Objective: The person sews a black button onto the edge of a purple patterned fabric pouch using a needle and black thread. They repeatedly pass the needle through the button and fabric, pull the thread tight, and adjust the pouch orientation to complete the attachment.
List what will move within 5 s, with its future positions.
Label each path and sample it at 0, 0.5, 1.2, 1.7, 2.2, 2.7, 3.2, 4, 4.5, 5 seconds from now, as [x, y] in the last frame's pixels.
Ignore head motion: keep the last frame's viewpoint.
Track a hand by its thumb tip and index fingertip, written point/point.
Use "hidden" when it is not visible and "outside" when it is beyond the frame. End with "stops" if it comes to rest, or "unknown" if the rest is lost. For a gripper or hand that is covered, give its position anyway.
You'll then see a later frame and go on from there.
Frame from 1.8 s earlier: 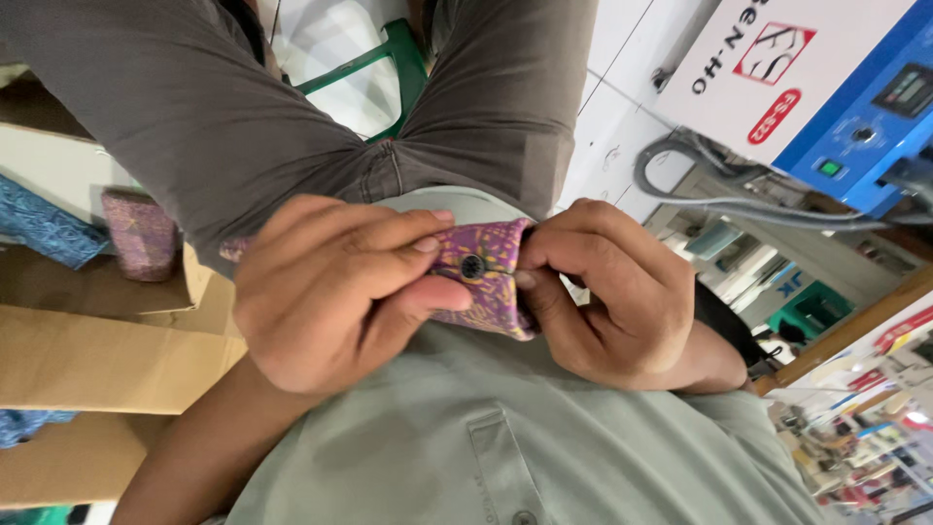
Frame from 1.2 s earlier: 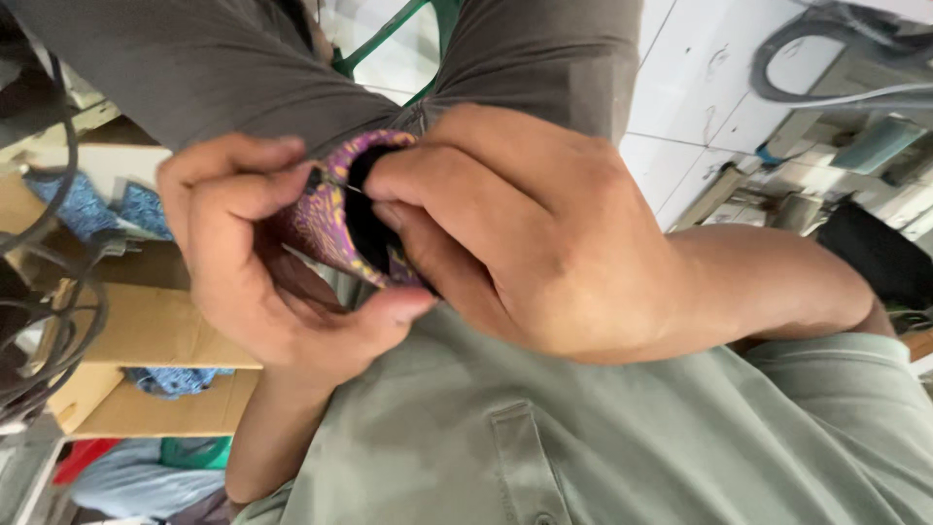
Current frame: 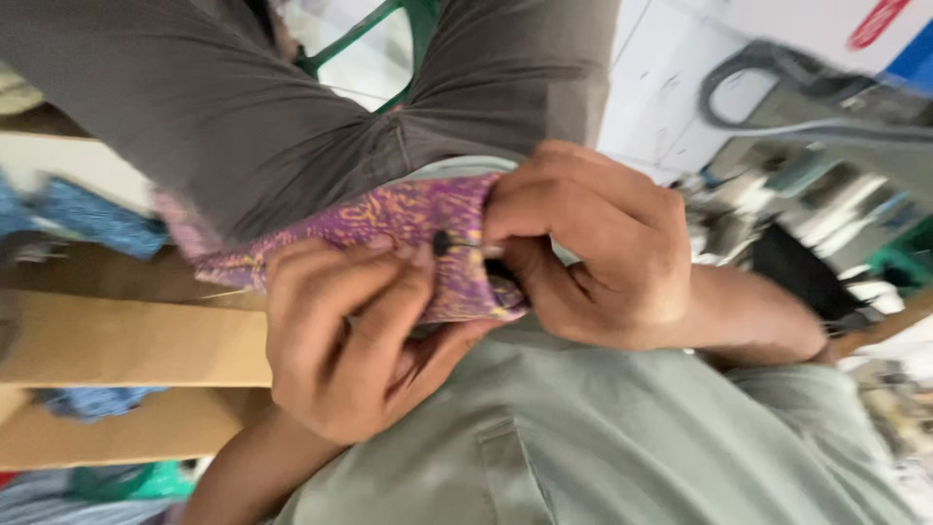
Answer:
purple patterned fabric pouch with black button: [364, 245] [345, 247] [340, 246] [348, 212] [390, 196] [437, 191] [428, 181] [432, 188] stops
left hand: [491, 300]/[420, 270] [424, 297]/[426, 265] [422, 310]/[438, 276] [399, 237]/[368, 185] [465, 197]/[444, 155] [503, 205]/[478, 136] [492, 193]/[475, 132] [495, 193]/[474, 146] stops
right hand: [487, 223]/[492, 221] [505, 210]/[513, 206] [494, 208]/[498, 206] [482, 205]/[473, 203] [539, 175]/[527, 167] [528, 188]/[539, 169] [502, 187]/[536, 162] [523, 180]/[530, 172] [519, 184]/[530, 173] [524, 176]/[527, 165]

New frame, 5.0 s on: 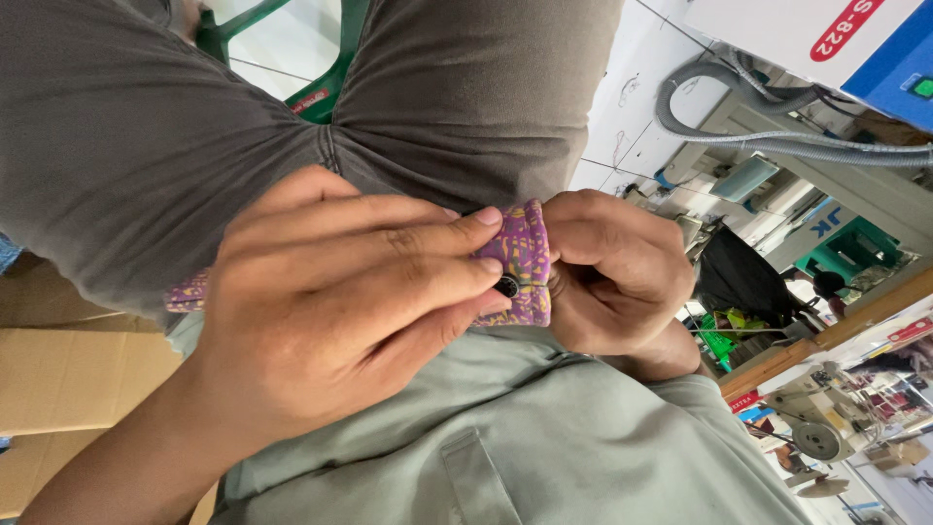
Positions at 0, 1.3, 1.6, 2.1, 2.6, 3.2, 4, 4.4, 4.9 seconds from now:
purple patterned fabric pouch with black button: [420, 273] [418, 271] [418, 265] [488, 236] [466, 218] [467, 227] [466, 226] [469, 224] [468, 197]
left hand: [505, 299]/[486, 255] [522, 316]/[447, 230] [526, 308]/[447, 212] [554, 267]/[503, 209] unknown
right hand: [523, 243]/[530, 234] [525, 249]/[525, 234] [533, 210]/[535, 209] [635, 168]/[610, 182] [628, 127]/[610, 128] [637, 138]/[616, 140] [638, 138]/[614, 141] [644, 135]/[620, 140] [650, 95]/[625, 103]

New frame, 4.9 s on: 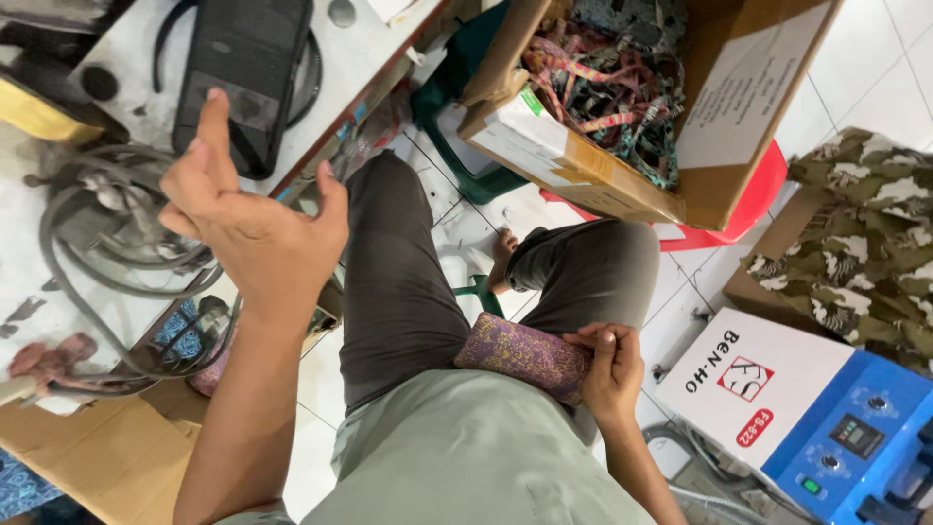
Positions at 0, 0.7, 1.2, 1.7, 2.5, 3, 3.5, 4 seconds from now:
purple patterned fabric pouch with black button: [522, 357] [526, 349] [552, 351] [553, 334] [590, 327] [610, 287] [600, 287] [575, 256]
left hand: [311, 182]/[205, 156] [409, 234]/[377, 207] [551, 380]/[547, 335] [553, 349]/[542, 322] [590, 331]/[585, 304] [590, 308]/[581, 299] [573, 305]/[563, 297] [569, 318]/[576, 302]
right hand: [608, 331]/[598, 335] [604, 317]/[598, 323] [648, 317]/[634, 322] [750, 335]/[730, 343] [776, 297]/[759, 336] [630, 356]/[643, 350] [612, 332]/[626, 326] [610, 332]/[624, 321]

